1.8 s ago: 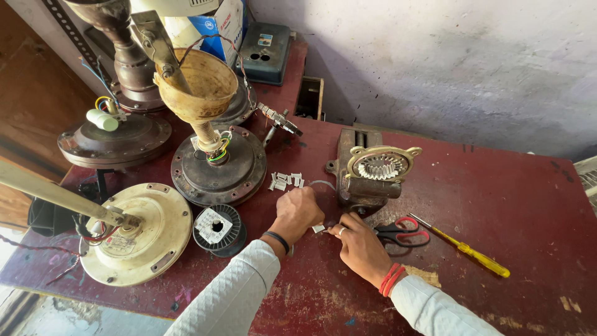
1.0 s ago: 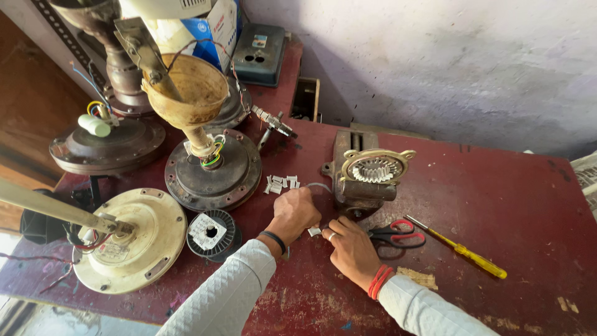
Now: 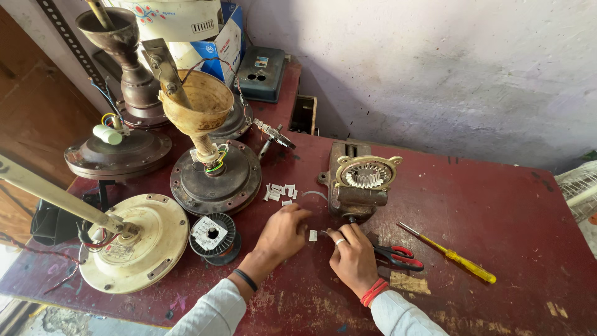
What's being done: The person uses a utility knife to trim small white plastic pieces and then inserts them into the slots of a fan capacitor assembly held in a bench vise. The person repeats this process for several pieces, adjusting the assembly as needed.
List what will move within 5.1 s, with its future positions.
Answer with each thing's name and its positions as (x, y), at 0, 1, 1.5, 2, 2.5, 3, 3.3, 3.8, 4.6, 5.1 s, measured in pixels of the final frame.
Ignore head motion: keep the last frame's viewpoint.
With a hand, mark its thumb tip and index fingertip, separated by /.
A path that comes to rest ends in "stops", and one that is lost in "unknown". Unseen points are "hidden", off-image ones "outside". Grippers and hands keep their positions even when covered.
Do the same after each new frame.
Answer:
red and black scissors: (379, 252) (369, 230) (370, 232) (370, 237) (374, 244) (374, 241) (374, 240) (379, 243) (371, 246) (369, 241)
left hand: (302, 228)/(311, 217) (310, 235)/(306, 226) (316, 235)/(309, 217) (319, 238)/(309, 214) (314, 237)/(312, 218) (307, 236)/(317, 230) (306, 238)/(320, 231) (315, 245)/(315, 239) (309, 237)/(311, 232) (310, 237)/(313, 228)
right hand: (341, 245)/(331, 229) (337, 247)/(322, 237) (337, 250)/(322, 239) (338, 251)/(324, 240) (341, 254)/(326, 246) (334, 239)/(330, 233) (337, 242)/(331, 235) (343, 241)/(332, 227) (334, 243)/(325, 228) (333, 246)/(324, 232)

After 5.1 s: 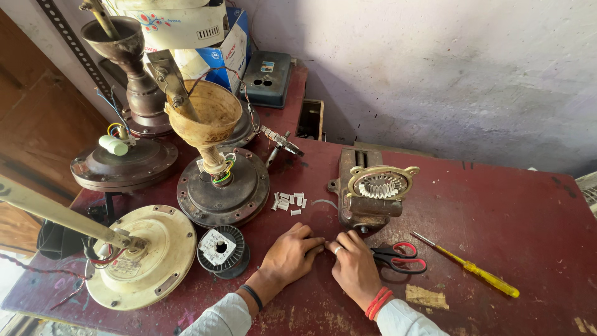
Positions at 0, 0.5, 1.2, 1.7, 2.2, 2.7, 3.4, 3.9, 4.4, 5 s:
red and black scissors: (380, 256) (380, 257) (386, 268) (385, 269) (386, 266) (385, 268) (377, 263) (374, 265) (387, 275) (375, 283)
left hand: (319, 250)/(321, 241) (317, 252)/(322, 242) (314, 251)/(311, 233) (322, 245)/(300, 217) (317, 243)/(305, 220) (320, 243)/(312, 222) (311, 255)/(311, 246) (311, 256)/(311, 244) (313, 257)/(313, 239) (317, 259)/(314, 255)
right hand: (342, 260)/(332, 245) (341, 262)/(332, 250) (344, 264)/(336, 248) (334, 246)/(335, 245) (340, 249)/(338, 249) (339, 245)/(339, 245) (333, 265)/(325, 248) (331, 265)/(324, 248) (344, 272)/(338, 262) (350, 284)/(352, 275)

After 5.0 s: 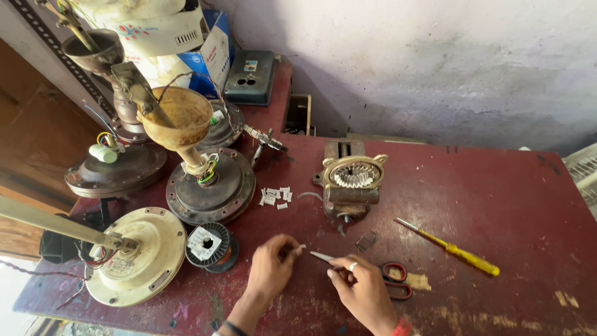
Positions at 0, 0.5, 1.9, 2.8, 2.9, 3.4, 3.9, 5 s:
small white plastic piece: (302, 246) (332, 252) (334, 232) (332, 234) (334, 236) (346, 192) (342, 181) hidden
left hand: (299, 251)/(296, 248) (331, 258)/(334, 249) (327, 240)/(326, 217) (327, 232)/(321, 220) (327, 232)/(320, 222) (322, 186)/(322, 152) (326, 190)/(334, 162) (334, 176)/(332, 166)
right hand: (331, 273)/(333, 264) (340, 263)/(336, 247) (343, 241)/(341, 234) (337, 242)/(337, 235) (336, 247)/(336, 236) (352, 200)/(349, 200) (349, 186)/(345, 185) (347, 188)/(342, 187)

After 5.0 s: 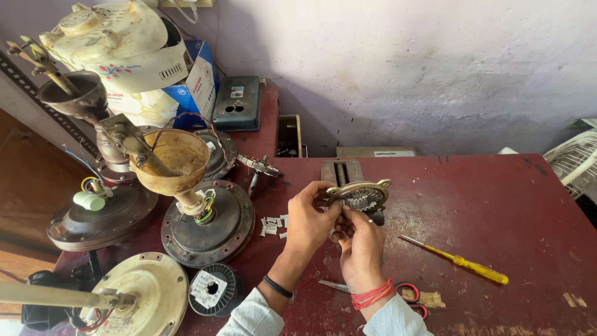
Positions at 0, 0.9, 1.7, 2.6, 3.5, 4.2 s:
left hand: (338, 200)/(335, 189) (337, 199)/(321, 192) (338, 208)/(324, 193) (332, 212)/(326, 196) (336, 204)/(329, 184) (336, 207)/(334, 188)
right hand: (350, 208)/(346, 208) (348, 211)/(341, 211) (348, 203)/(342, 205) (343, 204)/(342, 208) (343, 231)/(341, 228) (341, 206)/(345, 198)

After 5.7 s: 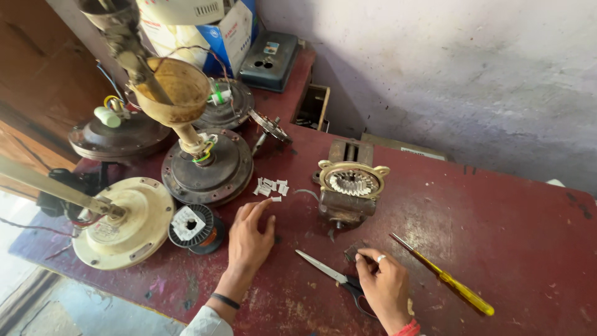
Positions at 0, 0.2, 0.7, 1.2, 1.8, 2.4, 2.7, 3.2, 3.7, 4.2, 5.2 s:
red and black scissors: (344, 280) (344, 280) (338, 281) (329, 264) (336, 272) (349, 271) (340, 274) (350, 274) (347, 275) (349, 275) (339, 264)
small white plastic piece: (276, 199) (276, 199) (279, 224) (285, 236) (286, 240) (290, 235) (291, 235) (289, 236) (291, 234) stops
left hand: (273, 218)/(269, 201) (276, 216)/(271, 197) (273, 223)/(276, 216) (279, 231)/(280, 227) (282, 235)/(279, 227) (283, 236)/(285, 232) (282, 239)/(285, 233) (281, 237)/(284, 231) (288, 239)/(286, 234) (293, 238)/(282, 224) (284, 268)/(291, 242)
right hand: (360, 257)/(363, 251) (359, 259)/(360, 252) (333, 268)/(339, 257) (316, 267)/(322, 262) (315, 265)/(313, 252) (306, 252)/(307, 243) (304, 251)/(304, 238) (305, 250)/(305, 241) (308, 254)/(303, 244) (302, 253)/(302, 242) (312, 268)/(303, 243)

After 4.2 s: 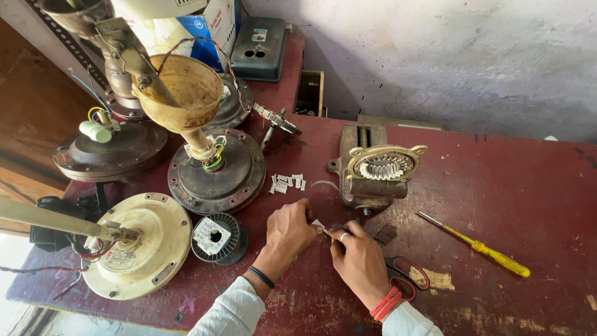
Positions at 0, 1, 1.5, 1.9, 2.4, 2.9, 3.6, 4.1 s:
red and black scissors: (381, 260) (368, 250) (362, 245) (387, 254) stops
small white plastic piece: (318, 225) (319, 224) (317, 224) (315, 223) (315, 224) (316, 221) (278, 188) hidden
left hand: (320, 230)/(306, 218) (318, 263)/(321, 236) (323, 268)/(319, 236) (329, 275)/(319, 237) (330, 277)/(320, 236) (336, 273)/(327, 237) (339, 275)/(326, 243) (295, 216)/(275, 185)
right hand: (334, 245)/(332, 234) (345, 259)/(331, 234) (344, 240)/(348, 237) (340, 235)/(347, 237) (331, 231)/(344, 238) (345, 234)/(345, 230) (338, 223)/(348, 227) (339, 224)/(348, 229)

